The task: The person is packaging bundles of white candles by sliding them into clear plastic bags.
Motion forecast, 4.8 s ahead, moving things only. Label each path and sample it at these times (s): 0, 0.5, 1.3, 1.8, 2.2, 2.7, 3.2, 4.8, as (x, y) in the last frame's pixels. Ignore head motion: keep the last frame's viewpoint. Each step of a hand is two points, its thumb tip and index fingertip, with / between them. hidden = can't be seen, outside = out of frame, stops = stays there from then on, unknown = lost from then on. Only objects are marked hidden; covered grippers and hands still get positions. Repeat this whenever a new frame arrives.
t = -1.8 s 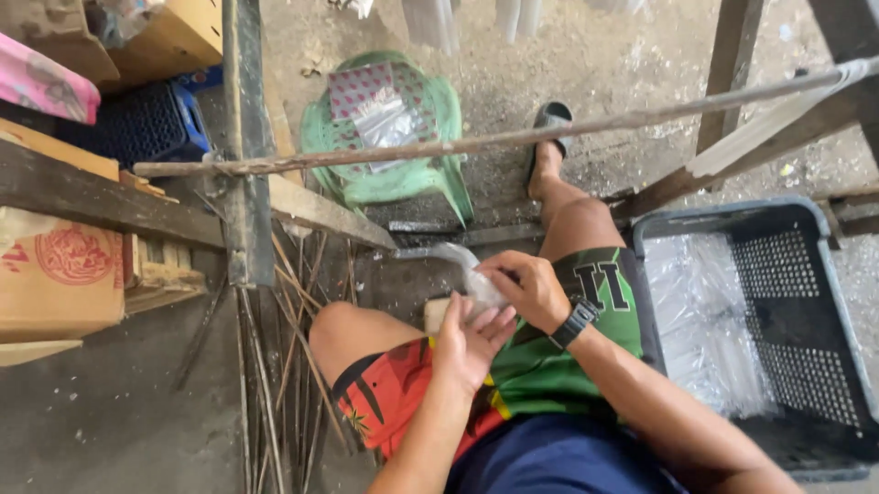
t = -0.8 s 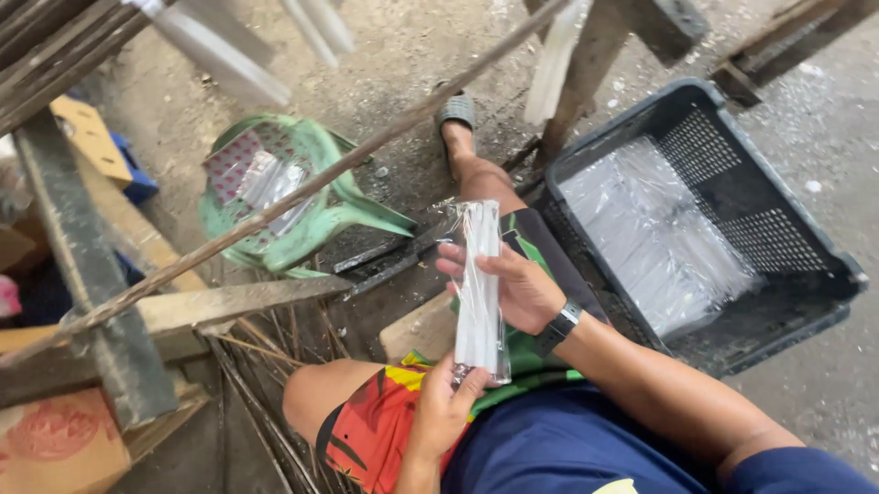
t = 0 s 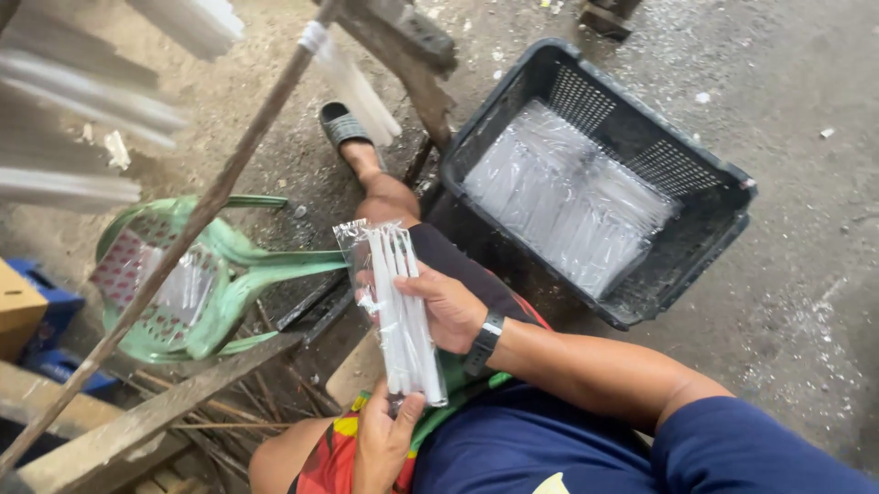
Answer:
white candles in clear plastic bag: (401, 313) (503, 226) (621, 220) (538, 163) (507, 165) hidden hidden hidden
long wooden stick: (199, 220) (199, 220) (199, 220) (199, 220) (199, 220) (199, 220) (201, 258) outside
bundle of white candles: (357, 93) (357, 93) (357, 93) (357, 93) (357, 93) (357, 93) (347, 125) (316, 402)
left hand: (417, 392)/(411, 381) (446, 340)/(437, 317) (451, 319)/(452, 313) (448, 313)/(459, 321) (447, 302)/(461, 316) (431, 291)/(452, 307) (162, 320)/(104, 296) outside
right hand: (395, 284)/(374, 265) (511, 232)/(475, 227) (611, 222)/(615, 215) (531, 164)/(534, 158) (505, 156)/(524, 164) (503, 183)/(499, 179) (317, 93)/(297, 51) (215, 317)/(211, 333)

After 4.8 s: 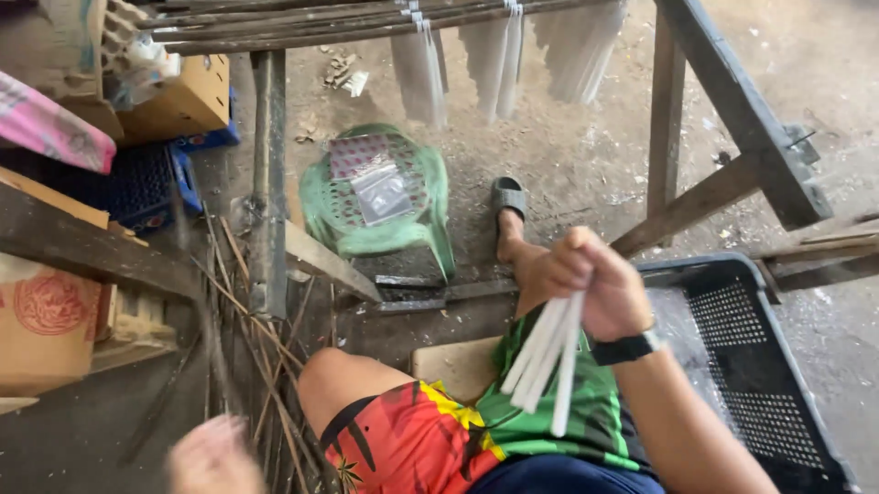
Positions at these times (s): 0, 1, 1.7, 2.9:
bundle of white candles: (549, 350) (412, 304) (410, 301) (415, 310)
clear plastic bag: (380, 193) (380, 193) (388, 198) (352, 150)
left hand: (266, 409)/(288, 409) (429, 311)/(433, 320) (419, 305)/(419, 312) (428, 320)/(427, 323)
right hand: (583, 241)/(577, 248) (529, 249)/(410, 249) (391, 178)/(413, 173) (380, 120)/(380, 123)

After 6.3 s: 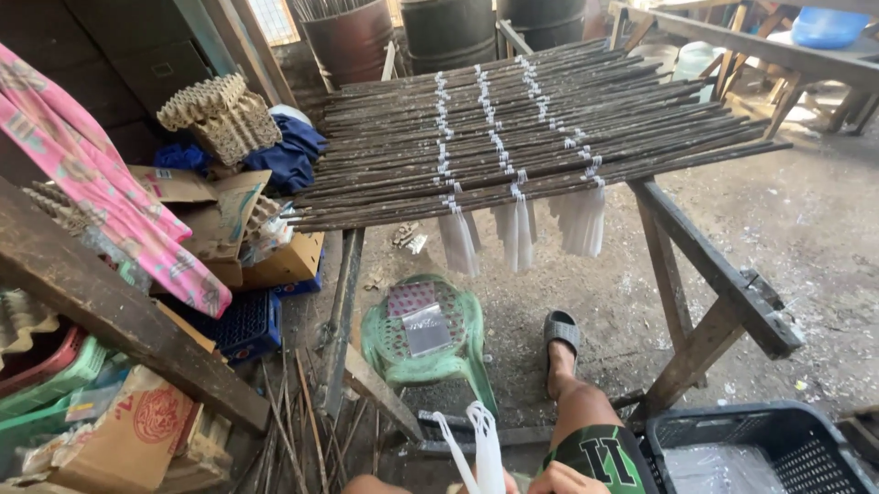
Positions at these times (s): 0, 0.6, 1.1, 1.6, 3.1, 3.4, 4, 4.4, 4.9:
bundle of white candles: (481, 453) (507, 486) outside outside (530, 450) (601, 474) (631, 477) (631, 480) (628, 488)
clear plastic bag: hidden (517, 439) (520, 437) (526, 430) (534, 441) (609, 478) (643, 480) (645, 483) (642, 490)

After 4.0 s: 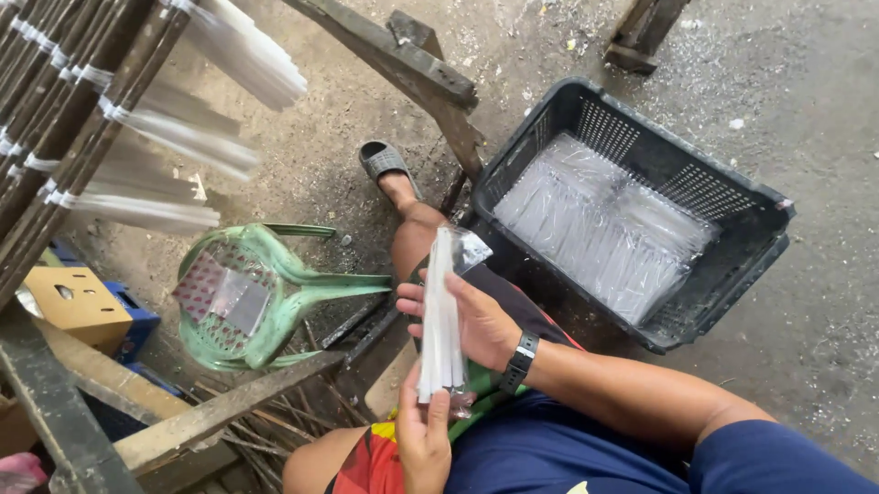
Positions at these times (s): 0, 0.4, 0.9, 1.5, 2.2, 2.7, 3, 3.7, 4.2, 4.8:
bundle of white candles: (441, 316) (443, 316) (441, 331) (432, 339) (489, 298) (527, 276) (516, 263) (577, 184) (562, 204) hidden
clear plastic bag: (448, 313) (451, 313) (448, 327) (438, 337) (497, 296) (532, 274) (520, 260) (580, 182) (565, 204) hidden
left hand: (441, 389)/(424, 359) (439, 386)/(421, 362) (441, 406)/(427, 372) (421, 409)/(424, 403) (463, 348)/(473, 343) (507, 317)/(502, 304) (488, 298)/(484, 286) (426, 272)/(432, 269) (417, 268)/(430, 266) (404, 307)/(418, 299)
right hand: (447, 276)/(416, 277) (473, 264)/(433, 276) (438, 309)/(423, 293) (423, 333)/(416, 314) (487, 282)/(478, 277) (523, 257)/(513, 254) (512, 245)/(505, 239) (565, 173)/(569, 170) (568, 232)/(583, 231) (334, 220)/(328, 217)

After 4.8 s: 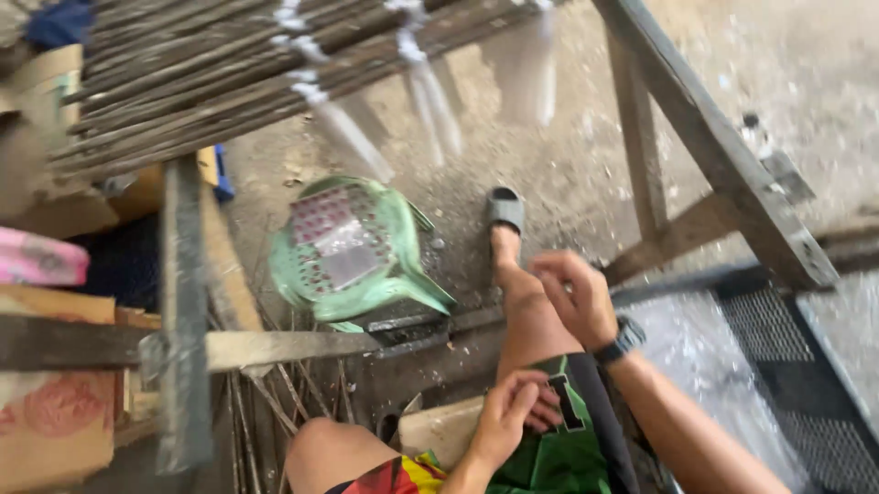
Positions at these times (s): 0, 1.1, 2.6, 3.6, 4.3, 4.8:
long wooden stick: (316, 103) (441, 280) (455, 272) (416, 265) (397, 287) (397, 287)
bundle of white candles: (350, 137) (411, 371) (417, 397) (55, 464) (407, 488) (367, 403)
left hand: (534, 384)/(545, 382) (397, 403)/(392, 371) (438, 390)/(430, 363) outside (433, 451)/(440, 448) (399, 397)/(401, 399)
right hand: (544, 274)/(535, 264) (489, 284)/(509, 258) (418, 319)/(418, 301) (449, 294)/(448, 279) (383, 412)/(366, 411) (335, 340)/(335, 355)

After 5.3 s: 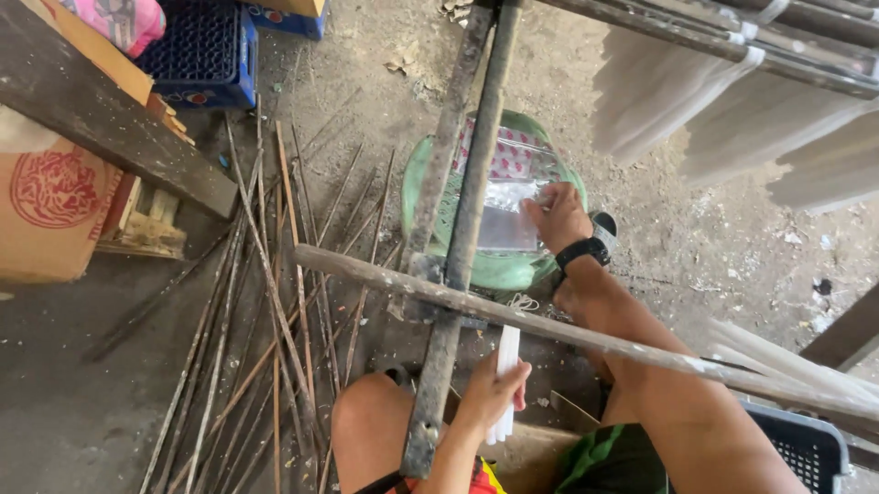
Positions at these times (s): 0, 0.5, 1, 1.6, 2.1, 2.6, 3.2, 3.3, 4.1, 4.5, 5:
bundle of white candles: (505, 377) (506, 380) (488, 369) outside outside outside outside outside outside outside outside
clear plastic bag: (510, 215) (515, 208) (562, 235) (630, 484) outside outside (605, 487) outside outside outside (635, 449)
left hand: (529, 364)/(524, 385) (530, 367)/(524, 379) (506, 361)/(505, 379) outside outside outside outside outside outside outside outside/(593, 490)
right hand: (526, 202)/(549, 195) (541, 203)/(552, 193) (576, 250)/(570, 255) outside outside outside outside outside outside outside outside

